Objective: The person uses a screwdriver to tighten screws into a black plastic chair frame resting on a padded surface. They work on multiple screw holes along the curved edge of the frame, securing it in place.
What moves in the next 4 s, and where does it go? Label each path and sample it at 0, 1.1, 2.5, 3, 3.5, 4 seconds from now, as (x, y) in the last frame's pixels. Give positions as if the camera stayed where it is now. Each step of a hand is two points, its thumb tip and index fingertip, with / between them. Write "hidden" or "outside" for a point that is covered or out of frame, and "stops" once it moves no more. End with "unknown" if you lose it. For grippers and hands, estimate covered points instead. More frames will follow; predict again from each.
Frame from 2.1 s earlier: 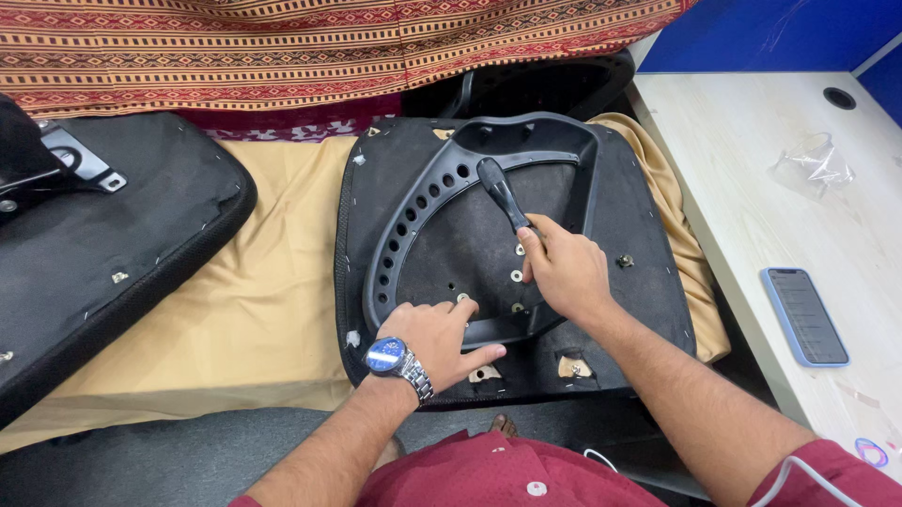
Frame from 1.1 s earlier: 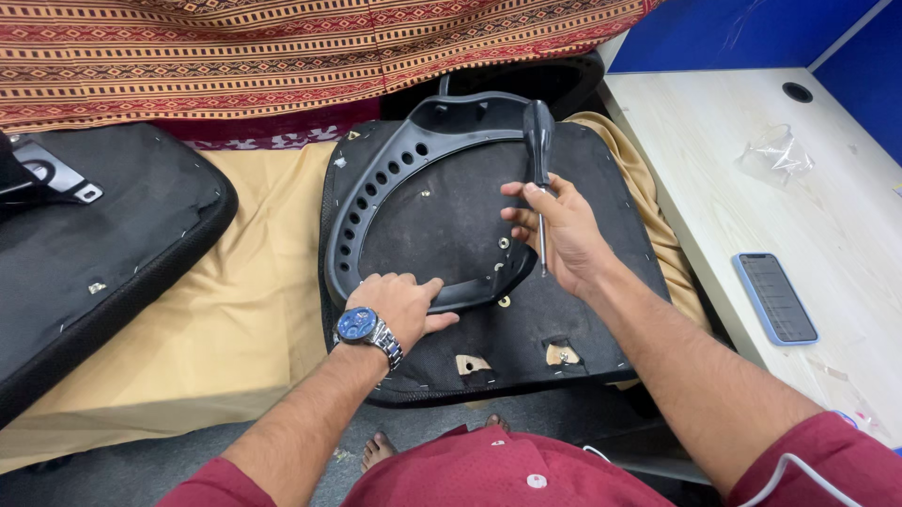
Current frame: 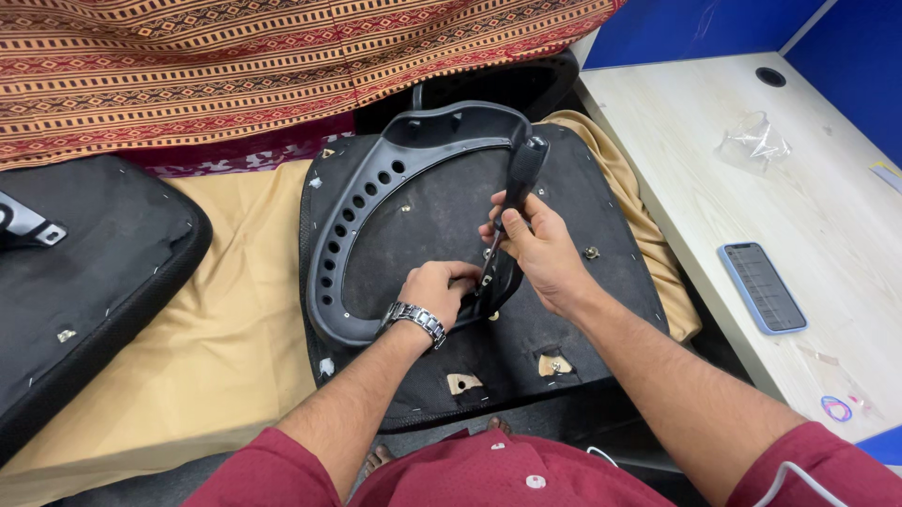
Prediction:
black-handled screwdriver: (516, 197) (506, 208) (529, 220) (523, 218) stops
left hand: (470, 279)/(480, 274) (475, 289)/(478, 282) (472, 287)/(482, 281) (433, 227)/(452, 233) (480, 275)/(486, 251) (481, 286)/(486, 275)
right hand: (505, 209)/(492, 203) (480, 232)/(482, 224) (509, 235)/(504, 225) (505, 241)/(498, 220) (490, 242)/(497, 227) (494, 244)/(494, 231)

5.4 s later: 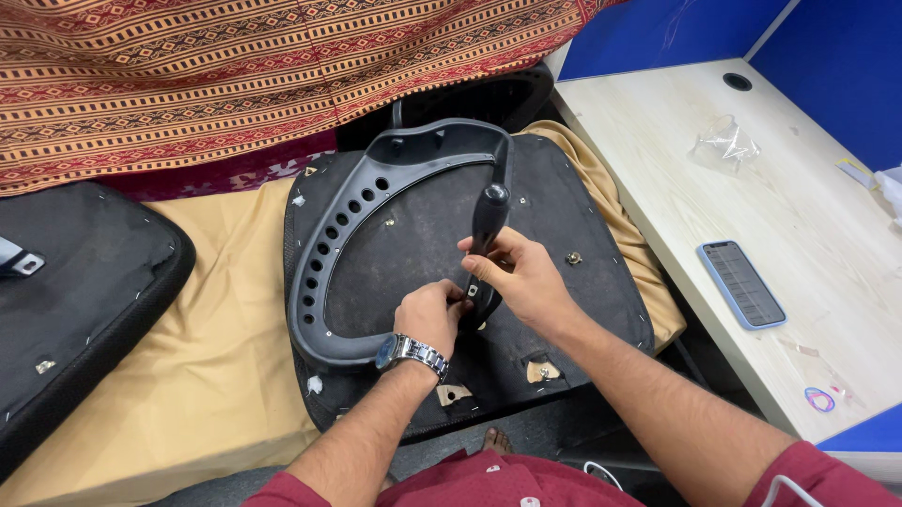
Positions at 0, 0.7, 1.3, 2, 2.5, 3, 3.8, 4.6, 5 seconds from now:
right hand: (465, 263)/(465, 249) (463, 266)/(469, 247) (465, 264)/(469, 248) (470, 261)/(469, 230) (467, 264)/(467, 244) (473, 262)/(469, 232) (465, 262)/(462, 241) (460, 262)/(460, 237) (463, 255)/(467, 232)

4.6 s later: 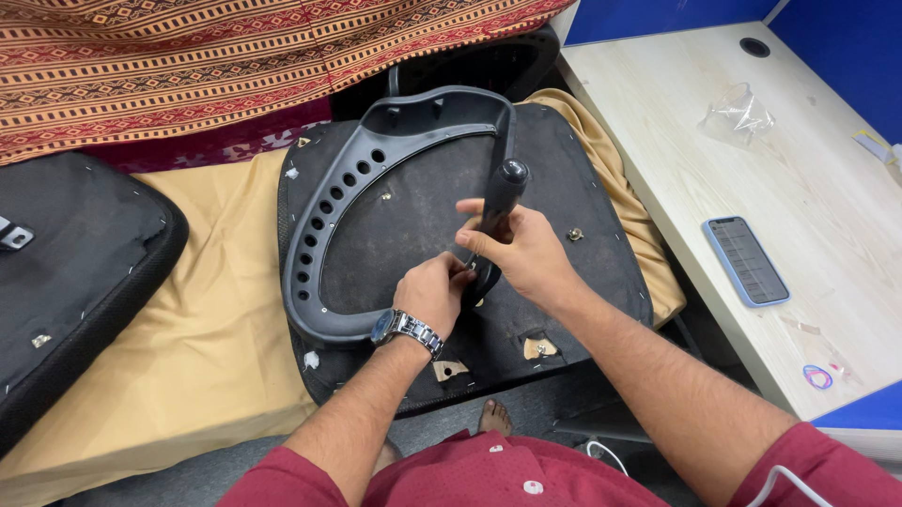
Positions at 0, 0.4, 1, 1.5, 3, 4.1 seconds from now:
right hand: (462, 239)/(462, 213) (465, 232)/(470, 208) (463, 237)/(467, 216) (466, 237)/(469, 219) (474, 229)/(473, 200) (473, 224)/(475, 206)

